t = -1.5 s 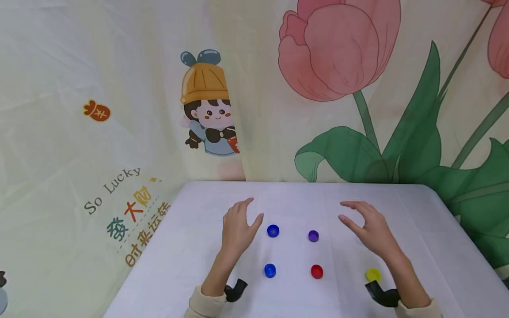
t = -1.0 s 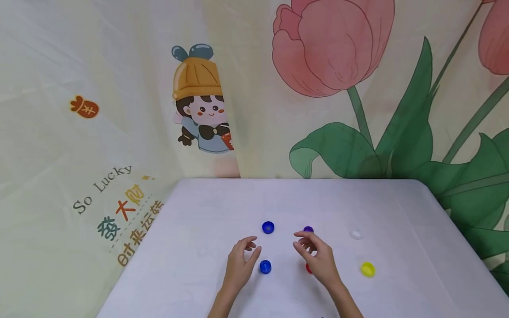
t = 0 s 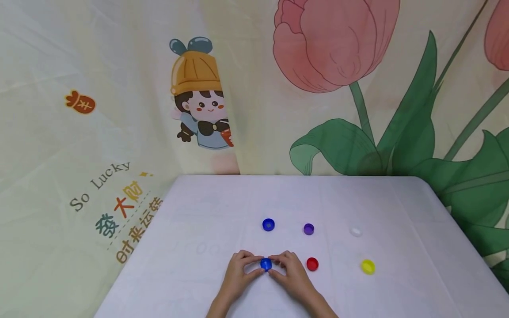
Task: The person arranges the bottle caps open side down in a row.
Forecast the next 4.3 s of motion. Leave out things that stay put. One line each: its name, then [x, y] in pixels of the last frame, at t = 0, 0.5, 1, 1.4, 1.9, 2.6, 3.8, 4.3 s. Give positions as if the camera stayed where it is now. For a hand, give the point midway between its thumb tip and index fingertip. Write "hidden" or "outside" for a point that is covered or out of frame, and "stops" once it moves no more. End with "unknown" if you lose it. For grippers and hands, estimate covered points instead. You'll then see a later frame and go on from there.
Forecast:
small blue bottle cap: [266, 264] [268, 263] [277, 250] [289, 246] [296, 244] [299, 245] stops
left hand: [251, 260] [253, 259] [262, 247] [273, 243] [277, 240] [280, 244] stops
right hand: [255, 261] [257, 259] [266, 248] [277, 244] [284, 243] [286, 243] stops

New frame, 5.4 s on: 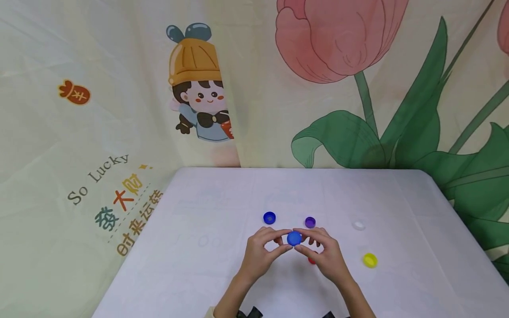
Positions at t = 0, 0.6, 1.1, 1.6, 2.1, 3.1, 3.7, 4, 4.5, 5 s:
small blue bottle cap: [294, 238] [269, 246] [267, 253] stops
red bottle cap: [313, 261] [313, 261] [313, 261] [313, 261] [313, 261] [313, 261] [315, 257] [315, 256] [319, 240] [319, 240]
left hand: [277, 237] [254, 243] [251, 251] [251, 252] [251, 252] [295, 247] [297, 255] [298, 253] [301, 239] [299, 236]
right hand: [281, 236] [257, 244] [254, 251] [255, 251] [255, 251] [306, 248] [302, 256] [302, 254] [306, 239] [305, 238]

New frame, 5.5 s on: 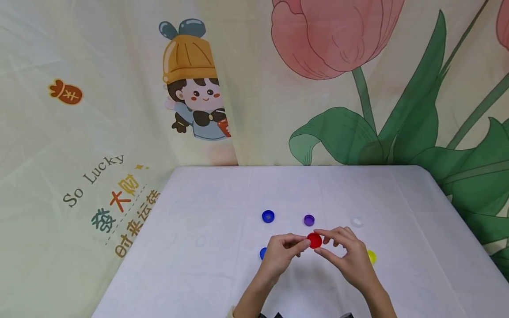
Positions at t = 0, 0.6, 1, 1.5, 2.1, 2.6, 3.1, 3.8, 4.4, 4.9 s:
red bottle cap: [314, 240] [310, 238] [314, 241] [313, 240] [314, 239] [313, 242] [313, 255] stops
left hand: [296, 238] [293, 236] [295, 240] [295, 238] [296, 238] [296, 242] [297, 253] [296, 253] [342, 244] [350, 250]
right hand: [301, 239] [302, 236] [303, 240] [301, 237] [302, 237] [302, 243] [301, 254] [302, 254] [348, 247] [359, 254]

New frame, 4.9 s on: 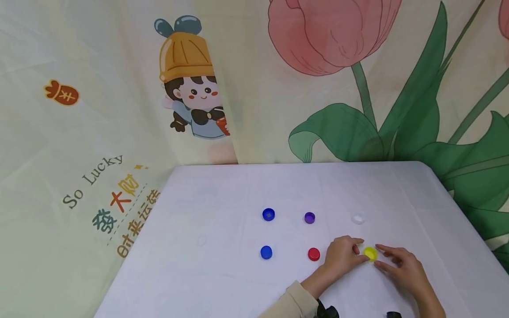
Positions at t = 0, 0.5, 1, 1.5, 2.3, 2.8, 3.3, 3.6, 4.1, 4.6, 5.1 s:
yellow bottle cap: [370, 254] [371, 253] [367, 243] [353, 237] [343, 238] [342, 238] [340, 238] [338, 236] [338, 234] [340, 238] [340, 239]
left hand: [351, 247] [352, 249] [348, 240] [335, 236] [320, 233] [320, 236] [319, 236] [318, 234] [318, 232] [322, 235] [321, 236]
right hand: [360, 251] [358, 252] [353, 241] [340, 235] [330, 236] stops

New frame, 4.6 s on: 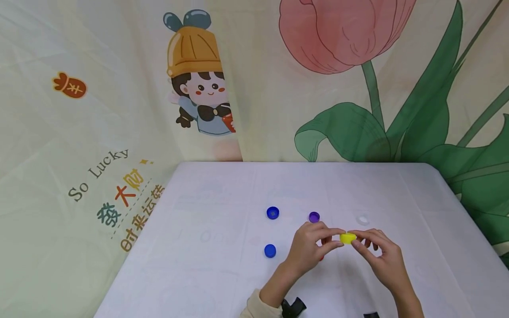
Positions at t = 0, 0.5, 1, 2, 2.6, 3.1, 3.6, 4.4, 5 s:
yellow bottle cap: [348, 238] [347, 239] [348, 240] [352, 239] [374, 241] [376, 254] stops
left hand: [329, 236] [328, 236] [328, 236] [332, 237] [354, 240] [356, 251] [354, 252] [314, 243] [250, 199]
right hand: [336, 234] [335, 235] [336, 236] [340, 238] [360, 239] [362, 253] [360, 254] [357, 245] [300, 201]

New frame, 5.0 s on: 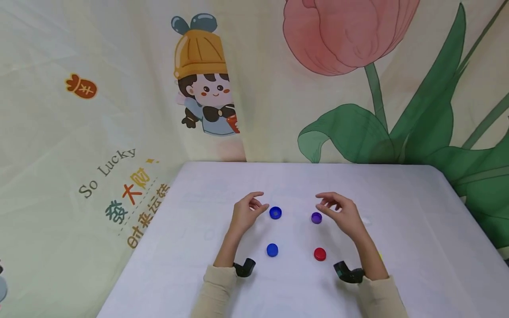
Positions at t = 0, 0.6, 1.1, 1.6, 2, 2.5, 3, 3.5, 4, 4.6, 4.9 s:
large dark blue bottle cap: [275, 213] [275, 213] [275, 213] [276, 212] [279, 204] [286, 198] [300, 213] [303, 217] [305, 220] [307, 223] [308, 223]
left hand: [254, 198] [258, 205] [259, 210] [260, 211] [263, 203] [271, 199] [284, 213] [286, 216] [283, 217] [286, 222] [287, 223]
right hand: [303, 201] [268, 202] [265, 212] [265, 212] [268, 205] [276, 198] [290, 212] [293, 216] [295, 219] stops

